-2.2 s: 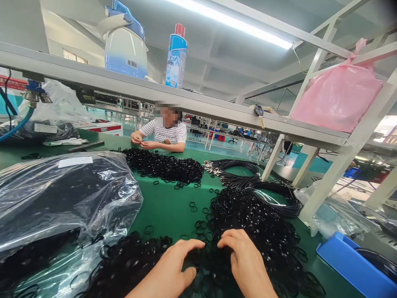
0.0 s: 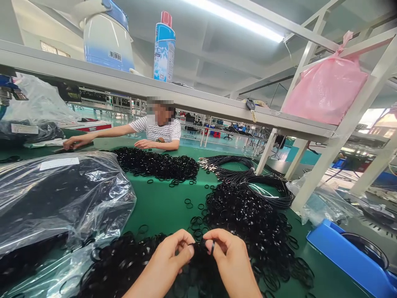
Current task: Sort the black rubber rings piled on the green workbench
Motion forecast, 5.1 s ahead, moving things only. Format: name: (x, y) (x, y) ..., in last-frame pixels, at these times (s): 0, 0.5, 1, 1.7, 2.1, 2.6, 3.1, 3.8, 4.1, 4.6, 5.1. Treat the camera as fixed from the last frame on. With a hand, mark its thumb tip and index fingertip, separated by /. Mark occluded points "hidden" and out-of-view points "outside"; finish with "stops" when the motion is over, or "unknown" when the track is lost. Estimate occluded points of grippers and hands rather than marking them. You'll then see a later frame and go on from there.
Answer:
left hand: (196, 248)/(195, 254) (194, 242)/(192, 248) (200, 242)/(198, 247) (194, 245)/(196, 250) (197, 248)/(197, 252) (178, 232)/(186, 237) (190, 237)/(192, 241) (196, 241)/(195, 252) (197, 243)/(199, 249) (199, 236)/(197, 243) (200, 242)/(196, 248)
right hand: (211, 243)/(203, 242) (231, 222)/(227, 221) (204, 246)/(201, 242) (212, 253)/(201, 252) (205, 258)/(196, 256) outside (197, 246)/(196, 248) (200, 243)/(200, 244) (198, 252)/(198, 242) (203, 242)/(203, 244) (209, 241)/(204, 239)

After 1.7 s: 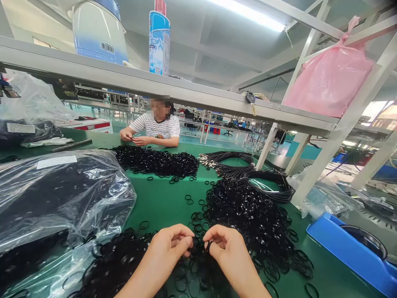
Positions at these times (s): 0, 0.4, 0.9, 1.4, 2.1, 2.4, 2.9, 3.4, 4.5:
left hand: (194, 240)/(197, 245) (197, 243)/(197, 247) (178, 228)/(186, 233) (190, 233)/(192, 236) (196, 237)/(195, 247) (197, 239)/(199, 244) (199, 231)/(197, 238) (200, 238)/(197, 244) (196, 232)/(194, 241)
right hand: (212, 248)/(201, 247) (205, 252)/(197, 251) (166, 297)/(164, 292) (197, 241)/(197, 243) (200, 238)/(200, 239) (197, 248)/(198, 238) (203, 237)/(203, 240) (209, 236)/(204, 234) (207, 236)/(205, 237)

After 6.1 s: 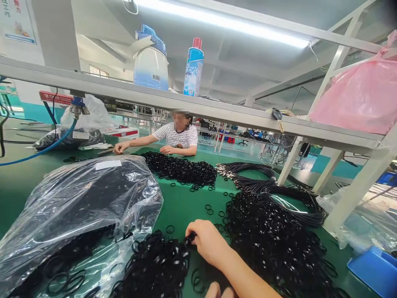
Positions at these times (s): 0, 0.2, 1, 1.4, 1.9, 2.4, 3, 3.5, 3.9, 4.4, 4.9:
small bunch of black rubber rings: (190, 238) (215, 232) (228, 248) (226, 247) (224, 249) (225, 247) (221, 245) (223, 250) (221, 248) (222, 246) (216, 242)
right hand: (197, 242)/(186, 240) (215, 238)/(210, 232) (227, 248)/(228, 248) (228, 254)/(224, 251) (242, 236)/(236, 243) (230, 254)/(224, 246) (240, 240)/(238, 242) (231, 247)/(230, 257) (234, 250)/(230, 241) (242, 255)/(232, 250) (243, 244)/(241, 244)

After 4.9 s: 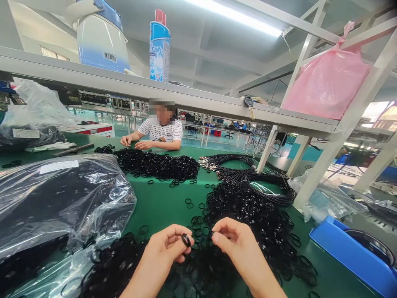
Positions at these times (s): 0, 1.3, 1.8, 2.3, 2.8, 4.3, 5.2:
small bunch of black rubber rings: (186, 240) (193, 249) hidden hidden hidden hidden hidden
small bunch of black rubber rings: hidden hidden hidden hidden hidden (205, 240) (203, 251)
left hand: (194, 236)/(192, 241) (196, 249)/(192, 250) (194, 251)/(197, 251) (185, 255)/(196, 241) (167, 236)/(168, 226) (204, 232)/(202, 232) (211, 241)/(210, 259)
right hand: (214, 236)/(212, 237) (206, 252)/(205, 255) (218, 245)/(215, 248) (230, 239)/(216, 244) (222, 243)/(210, 251) (214, 238)/(205, 234) (220, 246)/(205, 248)

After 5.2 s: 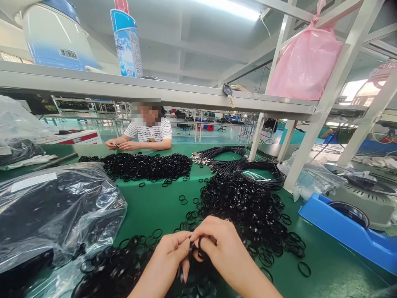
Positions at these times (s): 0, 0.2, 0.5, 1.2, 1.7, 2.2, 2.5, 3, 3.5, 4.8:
small bunch of black rubber rings: (194, 246) (192, 237) (191, 241) (194, 248) (194, 248) (186, 248) hidden hidden hidden hidden
left hand: (200, 235)/(201, 252) (198, 232)/(200, 255) (196, 234)/(194, 253) (199, 246)/(203, 242) (195, 245)/(198, 228) (188, 255)/(200, 238) (179, 245)/(190, 233) (176, 240)/(189, 234) (197, 246)/(199, 244) (162, 218)/(167, 214)
right hand: (210, 239)/(194, 243) (215, 228)/(206, 233) (217, 223)/(210, 227) (229, 237)/(206, 233) (211, 245)/(200, 250) (226, 257)/(213, 257) (217, 275)/(206, 276) (213, 251)/(204, 256) (207, 234)/(206, 233) (183, 246)/(175, 246)

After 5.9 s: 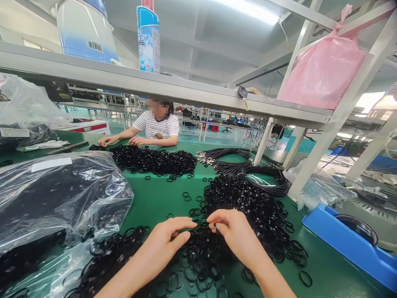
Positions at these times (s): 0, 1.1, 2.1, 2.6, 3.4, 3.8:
small bunch of black rubber rings: hidden hidden (196, 237) (205, 228) (195, 234) (201, 235)
left hand: (190, 233)/(198, 228) (172, 229)/(180, 224) (200, 229)/(195, 236) (201, 234)/(198, 237) (201, 231)/(197, 236) (201, 230)/(200, 235)
right hand: (220, 226)/(207, 226) (218, 223)/(204, 224) (204, 235)/(193, 234) (212, 226)/(206, 223) (223, 216)/(216, 212) (205, 233)/(199, 231)

